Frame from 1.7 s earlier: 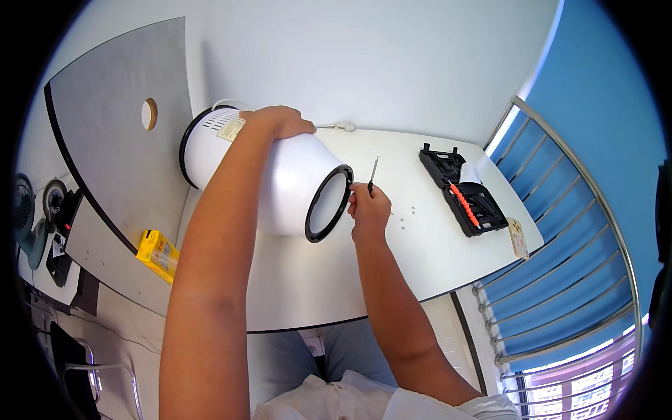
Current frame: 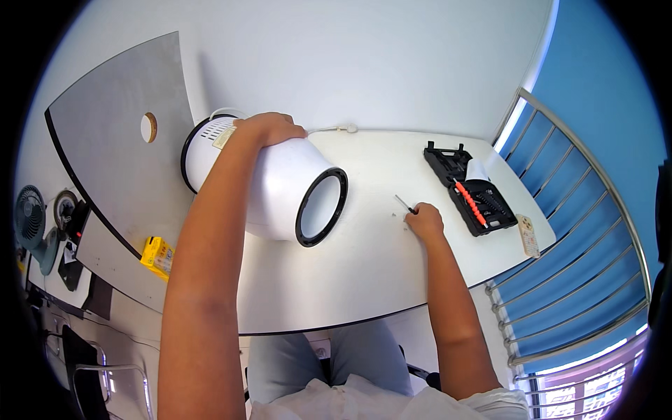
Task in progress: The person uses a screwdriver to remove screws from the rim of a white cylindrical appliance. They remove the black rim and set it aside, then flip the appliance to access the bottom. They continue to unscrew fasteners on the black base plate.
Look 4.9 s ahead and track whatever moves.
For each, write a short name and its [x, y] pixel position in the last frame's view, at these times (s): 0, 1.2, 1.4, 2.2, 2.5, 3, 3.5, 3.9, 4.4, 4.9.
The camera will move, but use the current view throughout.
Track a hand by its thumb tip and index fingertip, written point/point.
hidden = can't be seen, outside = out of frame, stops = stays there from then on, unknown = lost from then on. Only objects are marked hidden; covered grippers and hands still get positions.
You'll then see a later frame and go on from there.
white cylindrical appliance with black base: [268, 183] [271, 185] [270, 187] [265, 192] [265, 193] [265, 195] [267, 195] [266, 195] [306, 198] [306, 198]
black plastic rim ring: [321, 207] [354, 189] [355, 177] [362, 164] [373, 181] [388, 180] [408, 175] stops
black-handled screwdriver: [408, 208] [380, 175] [383, 174] [395, 173] [391, 176] [410, 177] [431, 182] [428, 182] [440, 177] [422, 171]
left hand: [300, 135]/[289, 129] [289, 130]/[280, 132] [289, 130]/[280, 132] [271, 134]/[265, 132] [268, 134]/[262, 132] [264, 134]/[261, 131] [265, 134]/[262, 131] [268, 134]/[264, 132] [281, 153]/[274, 133] [395, 331]/[398, 309]
right hand: [408, 216]/[414, 215] [366, 181]/[364, 182] [371, 180]/[370, 183] [382, 177]/[381, 182] [382, 181]/[384, 187] [400, 180]/[398, 184] [424, 178]/[419, 182] [427, 177]/[420, 180] [421, 174]/[417, 175] [416, 171]/[413, 173]

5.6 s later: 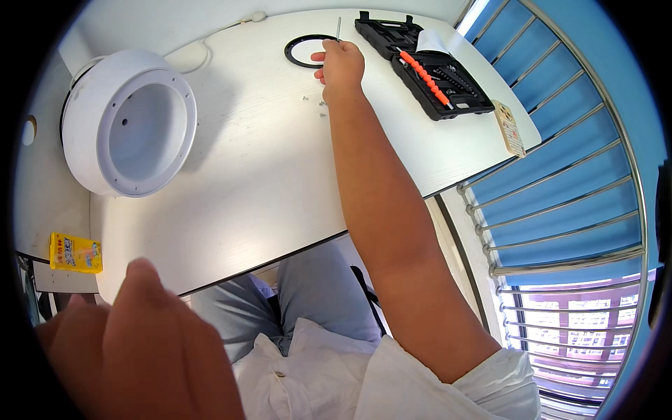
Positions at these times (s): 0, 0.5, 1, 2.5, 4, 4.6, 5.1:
white cylindrical appliance with black base: [128, 122] [128, 122] [128, 122] [84, 141] [97, 117] [93, 108] [91, 118]
black-handled screwdriver: [338, 38] [341, 35] [330, 38] [196, 116] [187, 99] [195, 89] [200, 87]
left hand: [195, 335]/[179, 302] [187, 341]/[172, 317] [157, 365]/[139, 341] [68, 192]/[91, 164] [48, 154]/[83, 126] [43, 148]/[81, 129] [49, 155]/[79, 129]
right hand: [322, 44]/[321, 46] [327, 42]/[327, 45] [316, 44]/[318, 47] [178, 130]/[166, 98] [171, 102]/[158, 74] [185, 81]/[160, 69] [188, 81]/[164, 71]

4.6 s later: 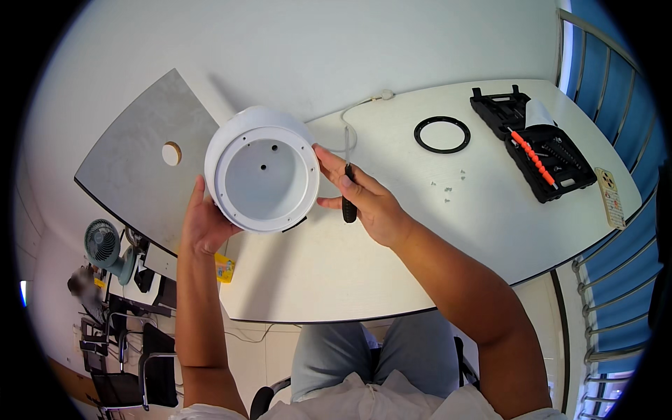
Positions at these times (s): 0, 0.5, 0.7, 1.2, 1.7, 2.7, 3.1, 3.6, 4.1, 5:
white cylindrical appliance with black base: [261, 170] [261, 177] [264, 175] [264, 179] [251, 183] [239, 182] [234, 170] [233, 164] [222, 149] [267, 129]
black-handled screwdriver: [349, 175] [352, 173] [354, 173] [359, 172] [355, 185] [361, 183] [360, 188] [357, 192] [365, 177] [371, 183]
left hand: [200, 176]/[239, 173] [206, 183]/[238, 173] [208, 185]/[238, 176] [218, 190]/[244, 185] [225, 185]/[248, 187] [230, 178]/[241, 186] [243, 191]/[219, 186] [239, 203]/[211, 187] [275, 243]/[195, 206] [312, 231]/[265, 192]
right hand: [341, 171]/[317, 152] [343, 170]/[320, 153] [344, 171]/[323, 153] [349, 170]/[329, 155] [343, 186]/[329, 165] [346, 181]/[340, 160] [352, 190]/[349, 185] [346, 197]/[342, 163] [353, 173]/[345, 153] [366, 162]/[364, 143]

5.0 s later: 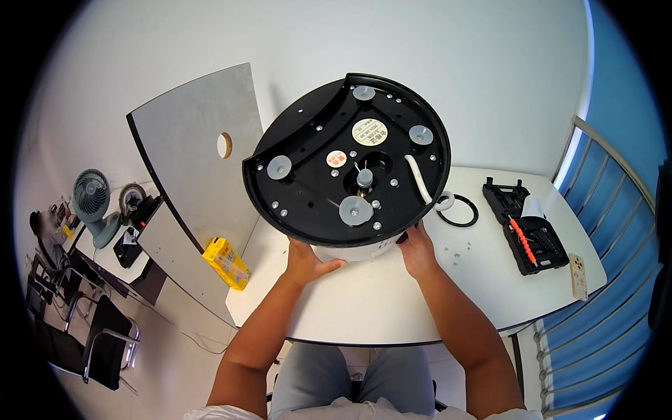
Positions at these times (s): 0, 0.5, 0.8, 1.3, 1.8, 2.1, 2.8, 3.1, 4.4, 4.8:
white cylindrical appliance with black base: [348, 168] [346, 181] [356, 199] [372, 210] [366, 205] [361, 203] [348, 214] stops
black-handled screwdriver: [404, 236] hidden hidden hidden hidden hidden [423, 228] [434, 216] [444, 242] [470, 239]
left hand: [343, 264]/[311, 218] [351, 264]/[329, 214] [352, 253]/[325, 205] [348, 254]/[312, 205] [337, 247]/[298, 201] [299, 226]/[298, 196] [305, 247]/[308, 207] [309, 247]/[319, 221] [300, 238]/[311, 213] [300, 238]/[311, 213]
right hand: [407, 219]/[404, 203] [408, 231]/[410, 210] [398, 239]/[399, 215] [420, 232]/[405, 225] [417, 225]/[404, 220] [436, 221]/[417, 215] [407, 225]/[400, 225] [424, 222]/[426, 214] [447, 246]/[449, 244] [475, 243]/[474, 240]

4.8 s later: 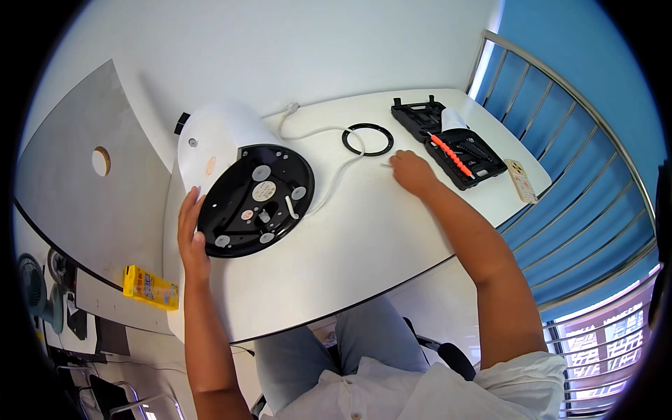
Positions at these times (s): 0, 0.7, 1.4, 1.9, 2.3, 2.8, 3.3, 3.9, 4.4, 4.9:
white cylindrical appliance with black base: [242, 181] [238, 178] [216, 186] [228, 174] [210, 184] [229, 180] [241, 188] [230, 186] [228, 182] [217, 187]
black-handled screwdriver: [391, 166] [390, 141] [286, 149] [248, 156] [213, 164] [233, 200] [342, 226] [307, 158] [322, 172] [311, 190]
left hand: [198, 232]/[204, 197] [200, 234]/[204, 195] [194, 235]/[192, 185] [249, 234]/[231, 186] [221, 237]/[211, 214] [220, 122]/[231, 100] [221, 158]/[232, 143] [181, 196]/[179, 169] [154, 209]/[168, 195] [167, 228]/[140, 195]
right hand: [398, 169]/[396, 166] [388, 144]/[384, 134] [282, 150]/[274, 142] [244, 126]/[228, 124] [229, 174]/[216, 170] [241, 214]/[220, 201] [345, 234]/[338, 225] [297, 172]/[298, 160] [303, 178]/[309, 185] [295, 206]/[295, 190]

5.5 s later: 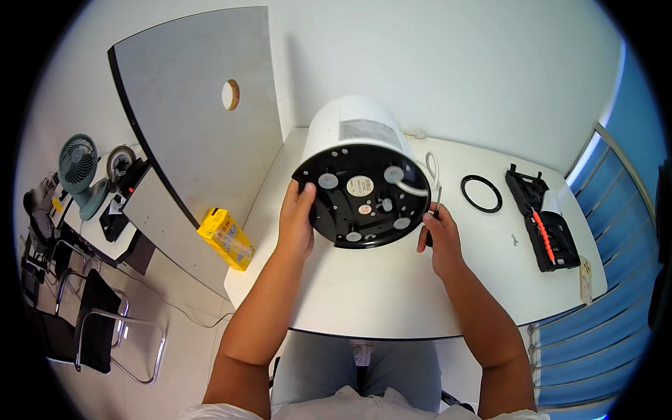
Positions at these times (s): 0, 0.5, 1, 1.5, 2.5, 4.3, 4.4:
black-handled screwdriver: [435, 216] [423, 223] [427, 217] [447, 221] [456, 192] [451, 197] [449, 202]
left hand: [312, 184]/[314, 168] [320, 187]/[307, 169] [324, 189]/[314, 177] [318, 188]/[317, 189] [338, 203]/[336, 189] [369, 128]/[371, 116] [364, 137]/[371, 126]
right hand: [422, 215]/[417, 215] [417, 219]/[407, 218] [419, 216]/[414, 226] [442, 229]/[451, 233] [449, 205]/[447, 190] [445, 210]/[440, 190] [445, 211]/[440, 191]

